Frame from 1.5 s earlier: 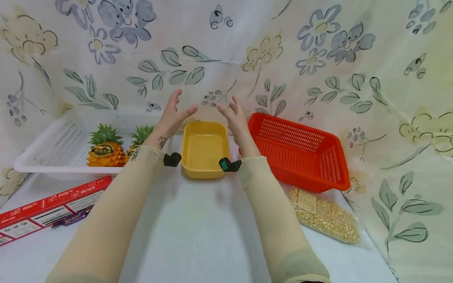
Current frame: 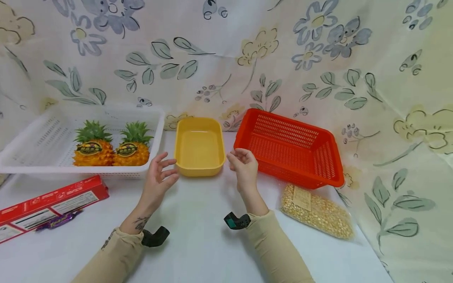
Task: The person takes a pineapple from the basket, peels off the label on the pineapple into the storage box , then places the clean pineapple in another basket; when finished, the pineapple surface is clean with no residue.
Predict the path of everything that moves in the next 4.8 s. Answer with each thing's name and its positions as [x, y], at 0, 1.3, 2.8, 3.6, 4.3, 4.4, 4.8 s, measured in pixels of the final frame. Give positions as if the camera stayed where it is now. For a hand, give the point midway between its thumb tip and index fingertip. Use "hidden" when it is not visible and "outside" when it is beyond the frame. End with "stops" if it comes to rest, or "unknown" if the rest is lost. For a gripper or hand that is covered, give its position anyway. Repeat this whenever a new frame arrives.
small pineapple: [132, 152] [132, 152] [132, 152] [133, 148] [134, 147] [134, 146] [133, 142]
left hand: [171, 163] [174, 168] [145, 136] [143, 149] [142, 150] [142, 148] [140, 141]
right hand: [231, 153] [250, 159] [257, 158] stops

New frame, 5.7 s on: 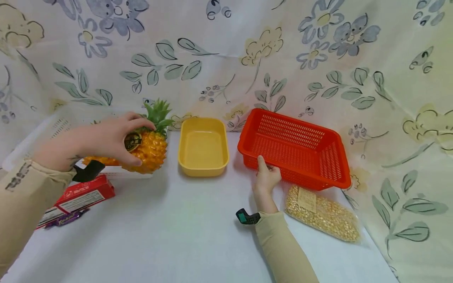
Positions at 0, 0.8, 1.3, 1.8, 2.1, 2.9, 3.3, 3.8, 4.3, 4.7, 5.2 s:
small pineapple: [147, 146] [193, 221] [196, 224] [195, 226] [195, 227] [195, 227] [195, 223] [196, 223] [195, 219] [195, 207] [196, 196]
oval black and gold label: [132, 141] [180, 219] [184, 221] [185, 222] [184, 225] [184, 226] [184, 217] [185, 216] [184, 211] [184, 199] [186, 187]
left hand: [148, 148] [191, 229] [193, 233] [188, 236] [187, 238] [190, 237] [186, 213] [181, 224] [182, 219] [182, 208] [183, 195]
right hand: [263, 159] [262, 159] [262, 158] [263, 159] [252, 164] [224, 208] [226, 213] [225, 216] [225, 212] [224, 203] [224, 193]

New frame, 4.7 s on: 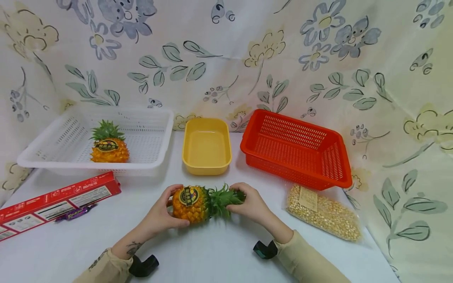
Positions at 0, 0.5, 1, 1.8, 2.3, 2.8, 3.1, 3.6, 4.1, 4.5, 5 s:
small pineapple: [199, 204] [200, 193] [201, 188] [202, 188] [200, 190] [200, 191] [200, 191] [198, 192] [198, 190] [202, 189] [203, 189]
oval black and gold label: [188, 196] [190, 184] [192, 179] [193, 179] [193, 179] [193, 181] [193, 181] [194, 181] [201, 179] [203, 128] [203, 146]
left hand: [186, 204] [187, 192] [189, 187] stops
right hand: [227, 200] [227, 191] [228, 187] [217, 161] [191, 170] [191, 176] [191, 173] [194, 177] [206, 182] [207, 134] [212, 145]

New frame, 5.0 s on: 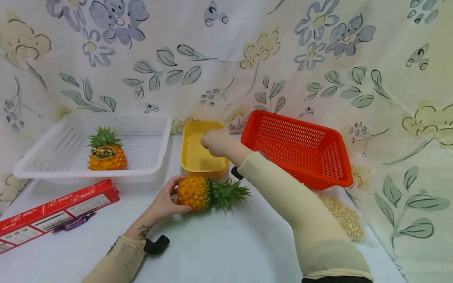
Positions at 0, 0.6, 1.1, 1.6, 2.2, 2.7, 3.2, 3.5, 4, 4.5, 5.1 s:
small pineapple: [202, 193] [202, 193] [198, 194] [195, 193] [195, 194] [193, 192] [202, 193] [204, 195] [213, 207] [231, 209] [225, 205]
oval black and gold label: [200, 150] [201, 168] stops
left hand: [188, 194] [189, 193] [189, 193] [185, 188] [159, 175] [144, 172] stops
right hand: [209, 148] [199, 153] [191, 183] [189, 192] [188, 192] [184, 192] [178, 194] [183, 200] [200, 216] [226, 222] [218, 201]

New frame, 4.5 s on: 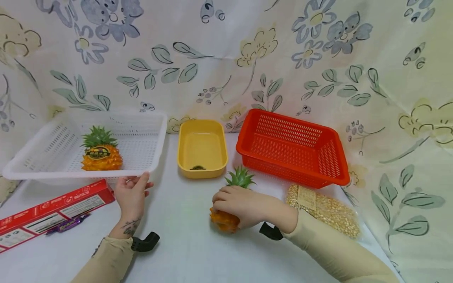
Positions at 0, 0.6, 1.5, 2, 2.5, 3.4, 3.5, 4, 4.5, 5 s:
small pineapple: [228, 209] [223, 205] [230, 206] [232, 209] [238, 206] [268, 129] [267, 132] [266, 138] [258, 145] [261, 146]
right hand: [223, 222] [215, 201] [220, 212] [223, 216] [230, 215] [263, 132] [264, 134] [261, 139] [253, 141] [248, 133]

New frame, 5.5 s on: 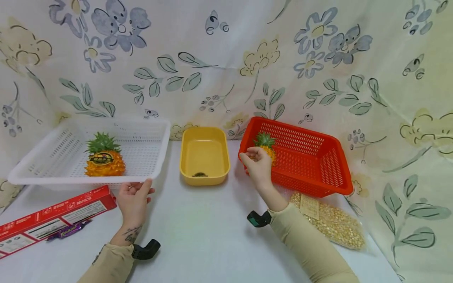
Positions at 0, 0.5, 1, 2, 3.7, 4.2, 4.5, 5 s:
small pineapple: [105, 160] [105, 160] [105, 160] [105, 160] [108, 160] [109, 154] [110, 151] [112, 145]
left hand: [142, 178] [142, 178] [143, 178] [124, 140] [107, 155] unknown
right hand: [243, 153] [247, 173] [264, 168] stops

